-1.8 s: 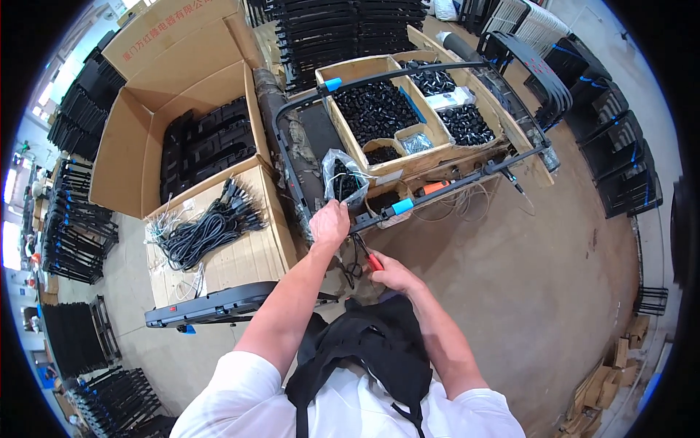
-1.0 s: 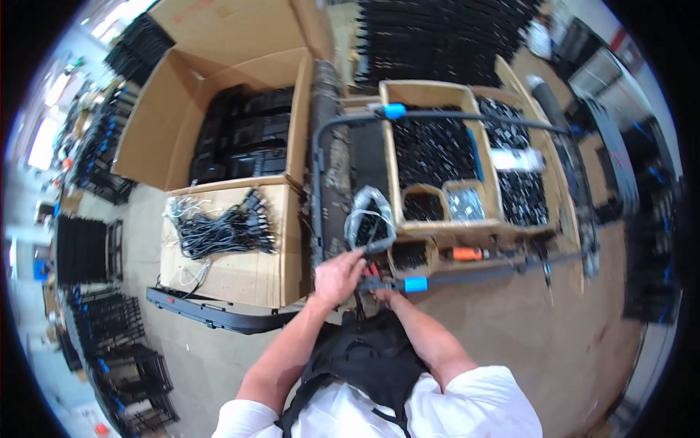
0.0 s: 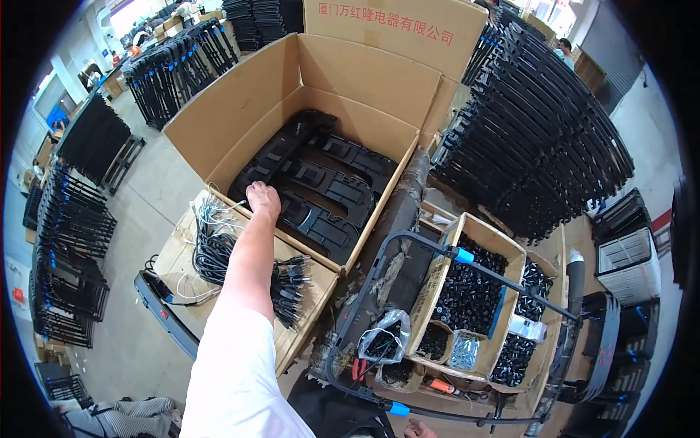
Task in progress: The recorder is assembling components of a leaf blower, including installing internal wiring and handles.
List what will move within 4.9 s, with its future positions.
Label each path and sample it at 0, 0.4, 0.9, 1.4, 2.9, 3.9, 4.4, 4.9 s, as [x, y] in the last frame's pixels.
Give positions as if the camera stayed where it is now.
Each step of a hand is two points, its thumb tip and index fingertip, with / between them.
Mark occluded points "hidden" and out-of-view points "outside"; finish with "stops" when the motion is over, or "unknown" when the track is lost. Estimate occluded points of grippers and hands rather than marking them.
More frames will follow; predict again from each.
black vented plastic cover: [276, 151] [249, 135] [347, 307] [382, 312] [372, 308] stops
orange pneumatic screwdriver: [442, 385] [442, 385] [442, 385] [442, 385] [442, 385] [457, 399] [467, 436] [510, 431]
handful of small black screws: hidden hidden hidden hidden hidden [407, 376] [414, 378] [422, 380]
left hand: [269, 195]/[264, 191] [254, 127]/[253, 114] [404, 138]/[402, 102] [350, 305]/[342, 289] [376, 364]/[383, 359] [415, 371]/[410, 375] [433, 369]/[425, 376] [431, 371]/[439, 374]
right hand: [406, 431]/[412, 422] [411, 401]/[415, 387] [375, 352]/[392, 326] [388, 332]/[391, 320] [419, 424]/[414, 421] [445, 387]/[440, 385] [457, 427]/[458, 420] [489, 423]/[513, 406]

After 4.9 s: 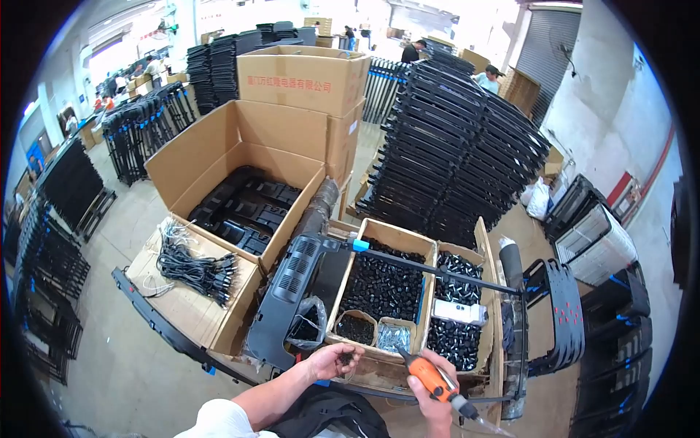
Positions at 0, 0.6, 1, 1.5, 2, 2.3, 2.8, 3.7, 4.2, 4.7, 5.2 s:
orange pneumatic screwdriver: [431, 379] [356, 335] [332, 320] [305, 295] [293, 267] [289, 265] [286, 267] [276, 271] [299, 271] [347, 332] [357, 362]
handful of small black screws: [346, 358] [308, 345] [302, 333] [294, 317] hidden hidden hidden hidden hidden [315, 366] [312, 380]
left hand: [353, 348]/[362, 352] [304, 332]/[314, 333] [295, 309]/[303, 311] [286, 297]/[296, 299] [270, 296]/[274, 294] [283, 304]/[278, 296] [284, 306]/[278, 297] [284, 305]/[279, 296] [268, 304]/[277, 306] [310, 349]/[322, 354] [314, 379]/[326, 378]
right hand: [411, 381]/[432, 358] [340, 342]/[349, 313] [322, 327]/[330, 299] [299, 306]/[309, 280] [286, 278]/[296, 258] [283, 278]/[292, 257] [283, 279]/[290, 259] [276, 284]/[277, 269] [290, 282]/[297, 259] [339, 341]/[346, 313] [349, 371]/[351, 345]

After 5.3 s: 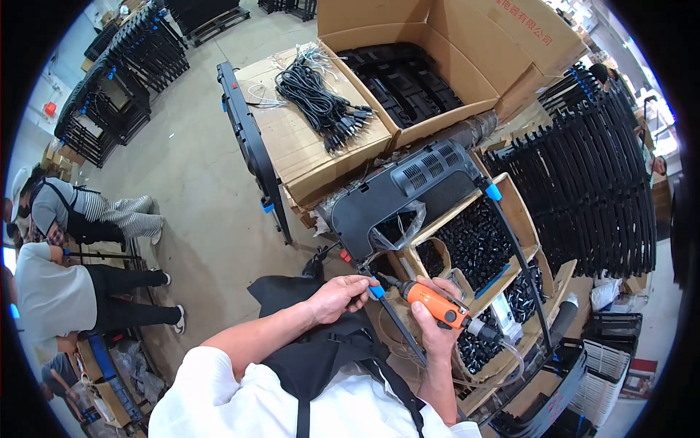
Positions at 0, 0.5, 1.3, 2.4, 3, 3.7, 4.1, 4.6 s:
orange pneumatic screwdriver: [436, 304] [409, 314] [395, 305] [388, 282] [387, 281] [375, 270] [367, 253] [364, 252]
handful of small black screws: [363, 282] [349, 292] [346, 298] hidden hidden [343, 267] hidden hidden
left hand: [367, 281]/[377, 288] [356, 271]/[367, 280] [358, 277]/[369, 284] [333, 223]/[341, 232] [346, 255]/[350, 264] [347, 246]/[358, 253] [345, 258]/[353, 268] [336, 251]/[340, 258]
right hand: [416, 306]/[437, 281] [387, 312]/[409, 289] [373, 301]/[397, 279] [366, 281]/[377, 263] [364, 280]/[380, 258] [355, 270]/[372, 245] [348, 255]/[359, 232] [344, 253]/[355, 232]

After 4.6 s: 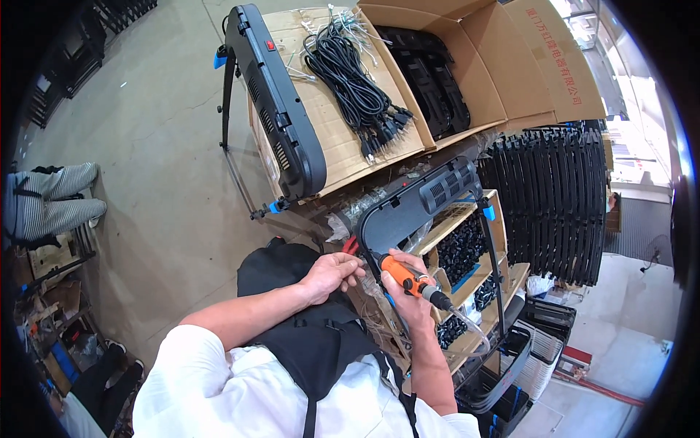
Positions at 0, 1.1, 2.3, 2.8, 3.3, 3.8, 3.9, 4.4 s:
orange pneumatic screwdriver: [406, 277] [438, 243] [455, 249] [497, 277] [522, 247] [519, 208] [516, 205] [514, 201]
handful of small black screws: hidden [376, 250] hidden [435, 249] [471, 234] [459, 241] [457, 240] hidden
left hand: [359, 262]/[360, 267] [379, 228]/[390, 234] [384, 223]/[386, 236] [445, 230]/[450, 239] [478, 215]/[482, 224] [466, 227]/[471, 235] [464, 226]/[468, 234] [463, 217]/[465, 221]
right hand: [384, 275]/[396, 256] [417, 242]/[435, 218] [434, 248]/[452, 224] [482, 273]/[499, 257] [513, 242]/[522, 230] [510, 203]/[517, 195] [508, 201]/[514, 193] [505, 198]/[509, 190]

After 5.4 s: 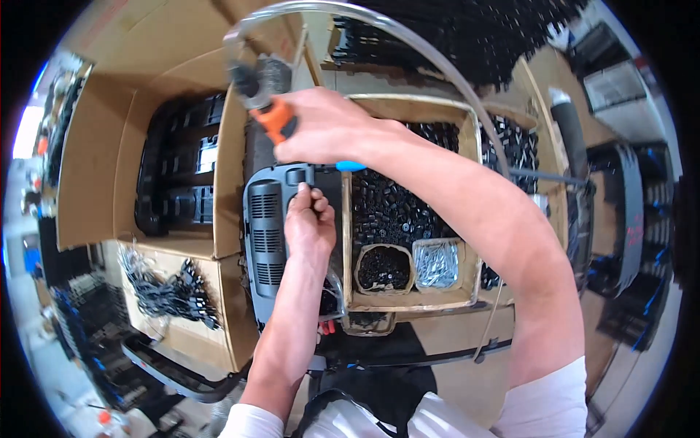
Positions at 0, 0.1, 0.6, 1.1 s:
orange pneumatic screwdriver: [276, 118] [263, 122] [269, 120] [258, 140]
right hand: [286, 157]/[284, 134] [286, 157]/[277, 140] [299, 153]/[284, 140] [292, 163]/[277, 149]

